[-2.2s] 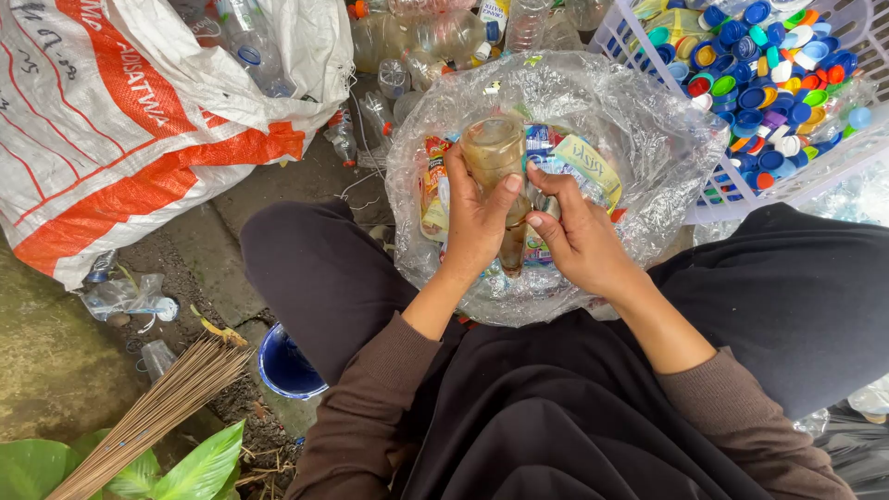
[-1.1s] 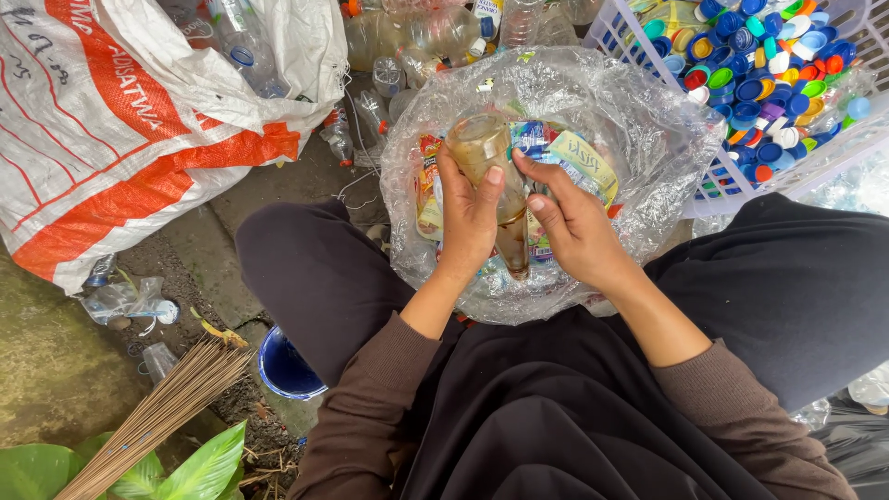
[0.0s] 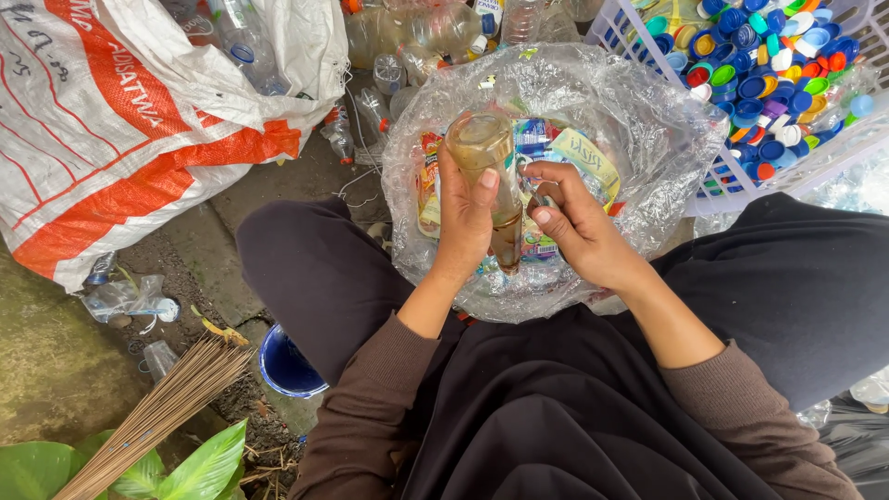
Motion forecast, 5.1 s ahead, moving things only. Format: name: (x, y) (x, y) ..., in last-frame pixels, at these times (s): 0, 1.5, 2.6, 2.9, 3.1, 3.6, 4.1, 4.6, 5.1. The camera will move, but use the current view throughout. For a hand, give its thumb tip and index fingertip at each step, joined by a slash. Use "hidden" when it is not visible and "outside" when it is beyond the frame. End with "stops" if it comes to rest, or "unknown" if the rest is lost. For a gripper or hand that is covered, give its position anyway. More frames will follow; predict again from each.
red, white and blue utility knife: (547, 199) hidden (543, 197) (554, 182) (560, 182) (549, 203) (547, 201) (540, 207) (532, 214)
left hand: (491, 173)/(459, 116) (499, 182)/(460, 122) (509, 179)/(461, 120) (509, 176)/(459, 121) (488, 175)/(465, 121) (452, 164)/(465, 125) (446, 161)/(441, 124) (449, 157)/(442, 122) (446, 156)/(453, 120)
right hand: (540, 208)/(525, 168) (525, 217)/(521, 179) (527, 203)/(517, 161) (553, 178)/(531, 139) (554, 175)/(539, 131) (537, 216)/(532, 159) (529, 215)/(532, 174) (542, 194)/(521, 150) (518, 223)/(509, 157)

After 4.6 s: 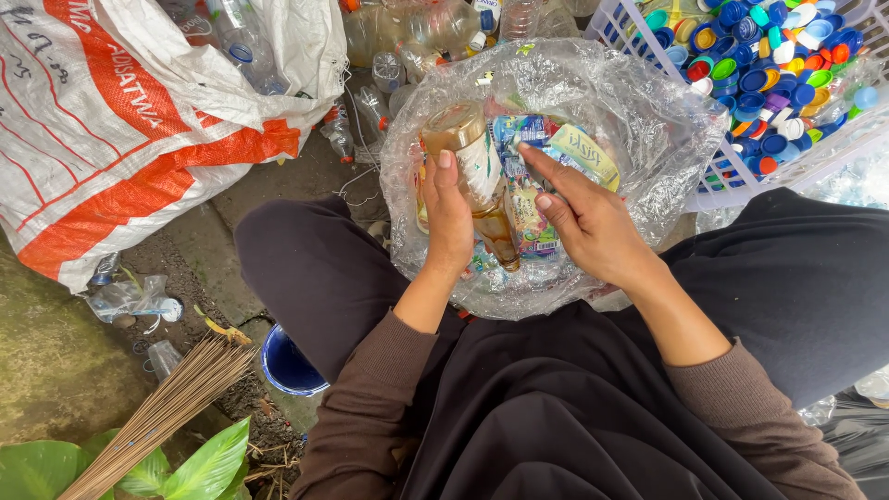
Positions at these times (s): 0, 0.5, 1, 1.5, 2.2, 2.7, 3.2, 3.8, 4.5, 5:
stained clear plastic sauce bottle with white label: (479, 182) (485, 191) (493, 189) (490, 169) (514, 147) (512, 140) (516, 143) (518, 147) (519, 146) (508, 150)
red, white and blue utility knife: (540, 206) (533, 212) (571, 218) (543, 203) (544, 195) (530, 211) (531, 208) (534, 209) (557, 191) (551, 190)
left hand: (449, 156)/(442, 120) (446, 155)/(453, 119) (461, 147)/(465, 102) (461, 159)/(445, 110) (469, 159)/(478, 143) (479, 154)/(487, 119) (485, 164)/(484, 120) (479, 167)/(482, 131) (487, 164)/(482, 121) (485, 171)/(478, 133)
right hand: (543, 193)/(521, 148) (518, 222)/(509, 155) (517, 219)/(512, 166) (521, 211)/(532, 160) (550, 185)/(526, 140) (531, 216)/(515, 166) (527, 215)/(514, 177) (535, 209)/(511, 158) (558, 180)/(533, 144) (530, 208)/(512, 171)

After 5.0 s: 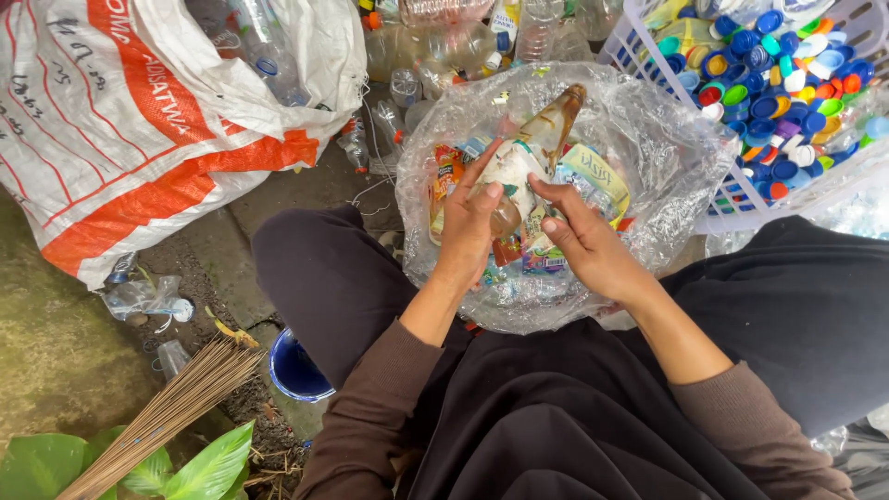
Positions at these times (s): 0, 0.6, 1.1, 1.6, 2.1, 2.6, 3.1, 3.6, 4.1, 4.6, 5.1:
stained clear plastic sauce bottle with white label: (522, 161) (529, 160) (525, 159) (526, 158) (528, 158) (528, 148) stops
red, white and blue utility knife: (564, 201) (556, 199) (593, 201) (585, 197) (555, 217) (564, 225) (574, 233) (561, 216) (562, 216) (604, 236) (567, 226)
left hand: (499, 181)/(494, 144) (491, 176)/(496, 144) (494, 177)/(489, 141) (492, 174)/(489, 138) (495, 177)/(490, 141) (528, 202)/(496, 140) (512, 200)/(498, 148) (517, 209)/(501, 160) (519, 212)/(500, 161) (497, 190)/(493, 154) (498, 191)/(494, 155)
right hand: (543, 218)/(526, 182) (553, 201)/(531, 165) (582, 201)/(577, 167) (591, 203)/(574, 171) (543, 225)/(553, 210) (553, 209)/(539, 176) (571, 217)/(546, 176) (554, 221)/(540, 182) (554, 218)/(539, 185) (608, 180)/(579, 146) (560, 226)/(550, 171)

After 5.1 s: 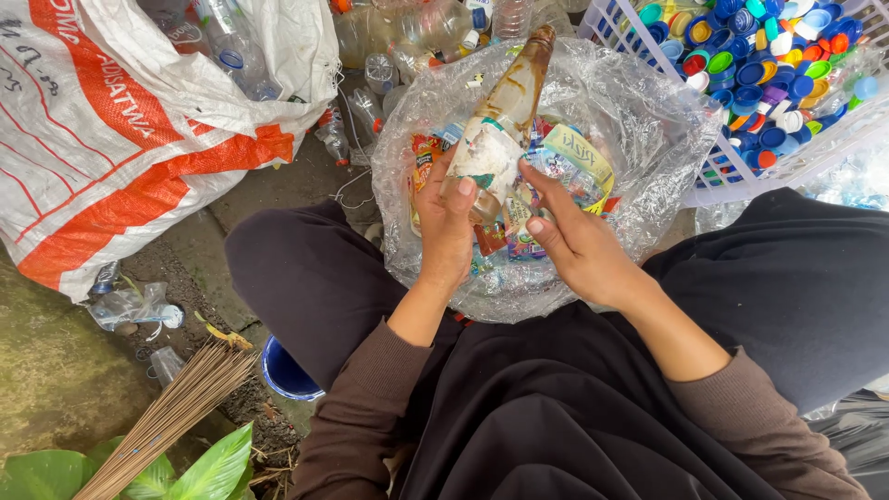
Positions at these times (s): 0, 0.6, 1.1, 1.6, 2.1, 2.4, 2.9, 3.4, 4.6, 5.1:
stained clear plastic sauce bottle with white label: (500, 132) (516, 148) (509, 139) (516, 137) (518, 143) (518, 147) (522, 152) (519, 147) (525, 155) (525, 155)
red, white and blue utility knife: (543, 215) (542, 222) (532, 220) (538, 221) (542, 215) (565, 188) (548, 227) (539, 220) hidden (546, 214)
left hand: (471, 183)/(467, 146) (494, 197)/(484, 154) (498, 197)/(473, 141) (485, 194)/(477, 148) (485, 186)/(479, 148) (482, 188)/(480, 147) (531, 236)/(498, 149) (534, 224)/(492, 149) (529, 225)/(498, 153) (529, 217)/(501, 152)
right hand: (535, 215)/(522, 159) (531, 223)/(521, 173) (524, 228)/(516, 184) (529, 223)/(516, 165) (530, 219)/(507, 180) (562, 184)/(535, 140) (535, 230)/(518, 174) (530, 228)/(514, 200) (529, 226)/(510, 197) (541, 209)/(517, 178)

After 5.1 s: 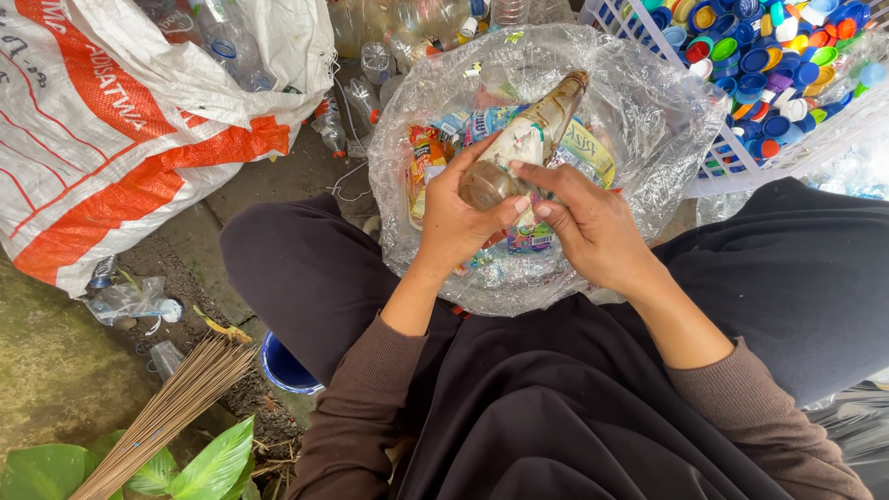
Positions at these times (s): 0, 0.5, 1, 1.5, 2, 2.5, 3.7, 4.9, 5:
stained clear plastic sauce bottle with white label: (524, 143) (524, 147) (523, 144) (519, 130) (527, 130) (525, 126) (566, 134) (502, 140) (499, 140)
red, white and blue utility knife: (545, 203) (551, 213) (538, 211) (592, 177) (616, 214) (619, 212) (616, 205) (558, 206) (550, 203)
left hand: (527, 206)/(499, 140) (528, 217)/(503, 141) (525, 211)/(501, 139) (508, 197)/(484, 137) (499, 168)/(457, 101) (517, 179)/(508, 162) (468, 158)/(483, 156) (480, 154)/(476, 105) (482, 156)/(471, 106)
right hand: (540, 199)/(515, 166) (535, 216)/(513, 161) (535, 216)/(518, 189) (578, 180)/(571, 115) (560, 192)/(554, 126) (534, 203)/(552, 130) (584, 156)/(590, 144) (557, 195)/(542, 159) (554, 198)/(540, 147)

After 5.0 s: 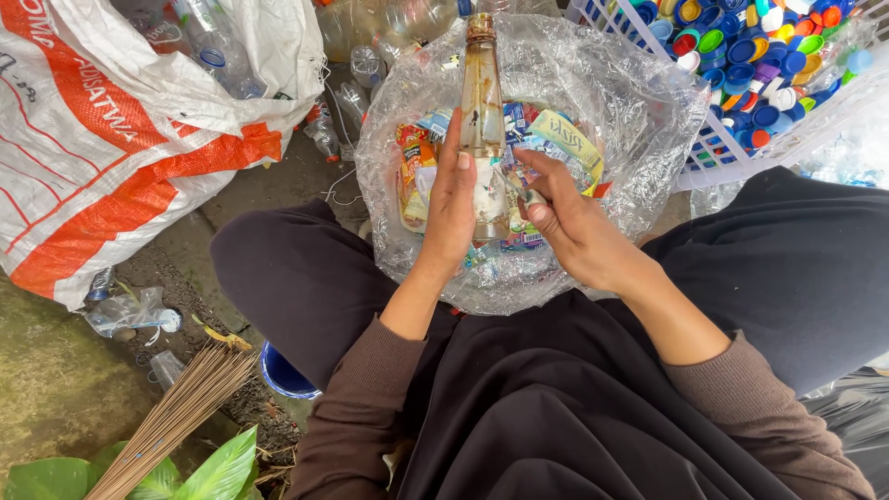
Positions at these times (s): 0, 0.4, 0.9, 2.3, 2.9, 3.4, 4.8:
stained clear plastic sauce bottle with white label: (483, 142) (482, 134) (472, 124) (471, 129) (489, 141) (494, 148) (483, 140)
red, white and blue utility knife: (535, 203) (565, 221) hidden (522, 204) (532, 204) (538, 198) (528, 199)
left hand: (466, 159)/(454, 110) (481, 162)/(454, 106) (484, 165)/(443, 109) (475, 167)/(437, 113) (463, 169)/(482, 140) (456, 165)/(497, 159) (479, 169)/(456, 121)
right hand: (539, 198)/(524, 147) (522, 209)/(508, 169) (516, 209)/(501, 173) (515, 203)/(495, 169) (513, 212)/(503, 154) (526, 201)/(507, 143) (523, 197)/(497, 173)

